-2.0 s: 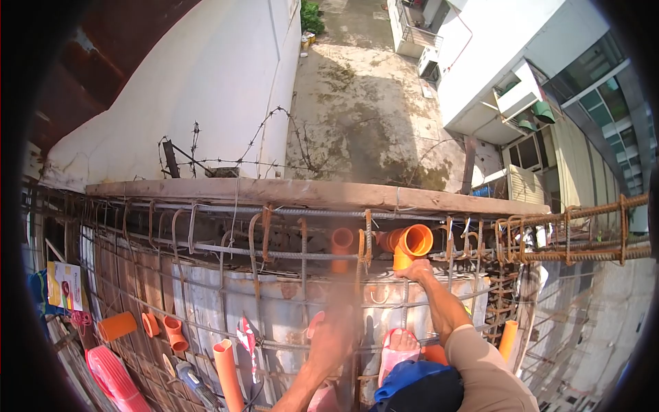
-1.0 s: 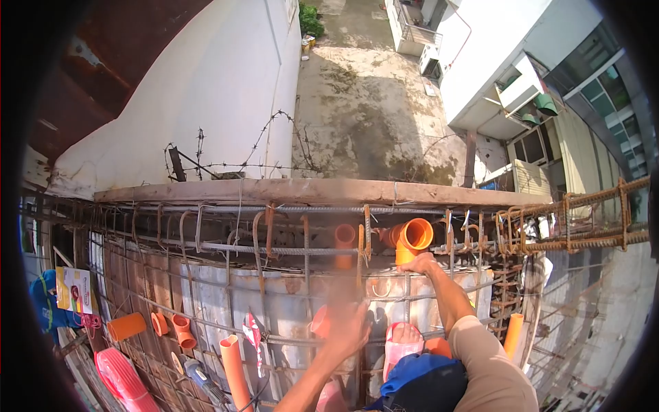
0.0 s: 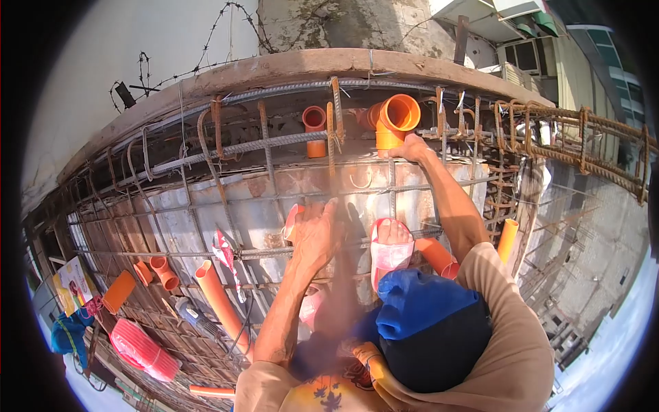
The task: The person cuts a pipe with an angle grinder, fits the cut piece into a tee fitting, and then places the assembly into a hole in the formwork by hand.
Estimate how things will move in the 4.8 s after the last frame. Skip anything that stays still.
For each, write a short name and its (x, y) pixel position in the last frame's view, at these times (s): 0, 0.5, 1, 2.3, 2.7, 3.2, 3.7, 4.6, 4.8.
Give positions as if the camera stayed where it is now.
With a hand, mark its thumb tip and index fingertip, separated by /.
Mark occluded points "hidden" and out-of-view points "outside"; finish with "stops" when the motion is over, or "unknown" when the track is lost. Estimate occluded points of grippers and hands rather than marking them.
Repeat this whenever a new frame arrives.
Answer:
left hand: (341, 226)/(335, 199) (357, 230)/(353, 215) (362, 243)/(355, 224) (360, 235)/(349, 218) (359, 236)/(349, 219) (360, 234)/(350, 217) stops

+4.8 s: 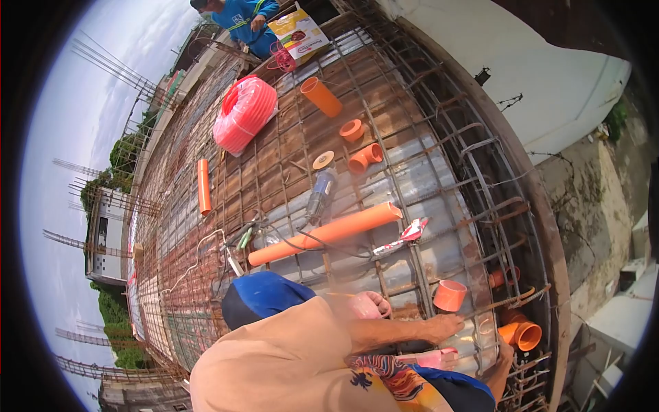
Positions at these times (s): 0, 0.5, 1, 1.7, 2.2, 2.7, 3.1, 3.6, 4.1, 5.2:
left hand: (447, 336)/(457, 327) (447, 336)/(456, 328) (445, 336)/(456, 328) (448, 334)/(457, 327) (450, 332)/(458, 325) (484, 339)/(501, 330) (503, 339)/(518, 317) (497, 344)/(509, 327) (498, 346)/(504, 327) (496, 342)/(509, 324)

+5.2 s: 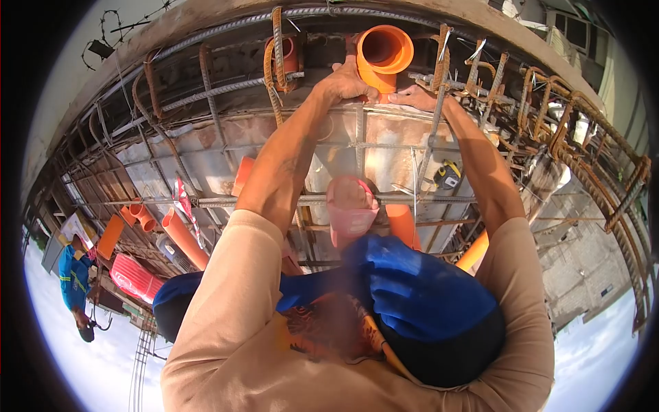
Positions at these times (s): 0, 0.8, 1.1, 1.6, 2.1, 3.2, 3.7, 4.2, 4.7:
left hand: (374, 98)/(361, 62) (379, 100)/(358, 57) (379, 102)/(359, 58) (381, 104)/(361, 55) (348, 85)/(323, 51) (375, 98)/(345, 56) (376, 99)/(348, 54) (340, 126)/(345, 88) (227, 226)/(220, 219)
right hand: (387, 98)/(389, 101) (388, 100)/(391, 100) (388, 98)/(390, 93) (386, 98)/(387, 101) (389, 100)/(403, 84) (386, 96)/(390, 98) (385, 96)/(389, 95) (404, 98)/(406, 97) (459, 136)/(462, 126)

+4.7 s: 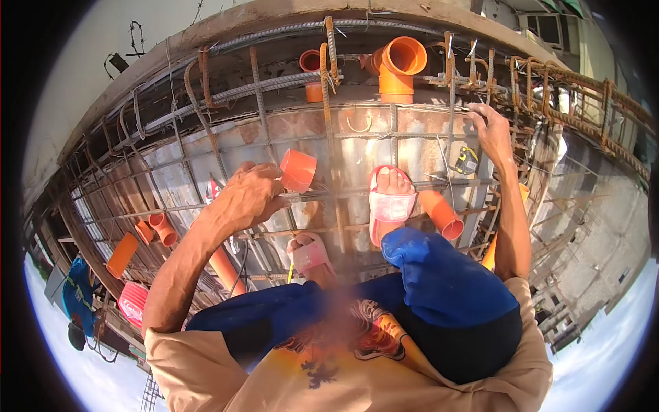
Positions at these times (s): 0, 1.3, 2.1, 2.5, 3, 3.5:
left hand: (281, 204)/(273, 198) (325, 321)/(360, 300) (351, 317)/(367, 282) (401, 319)/(399, 311) (386, 323)/(379, 325) (367, 338)/(347, 314)

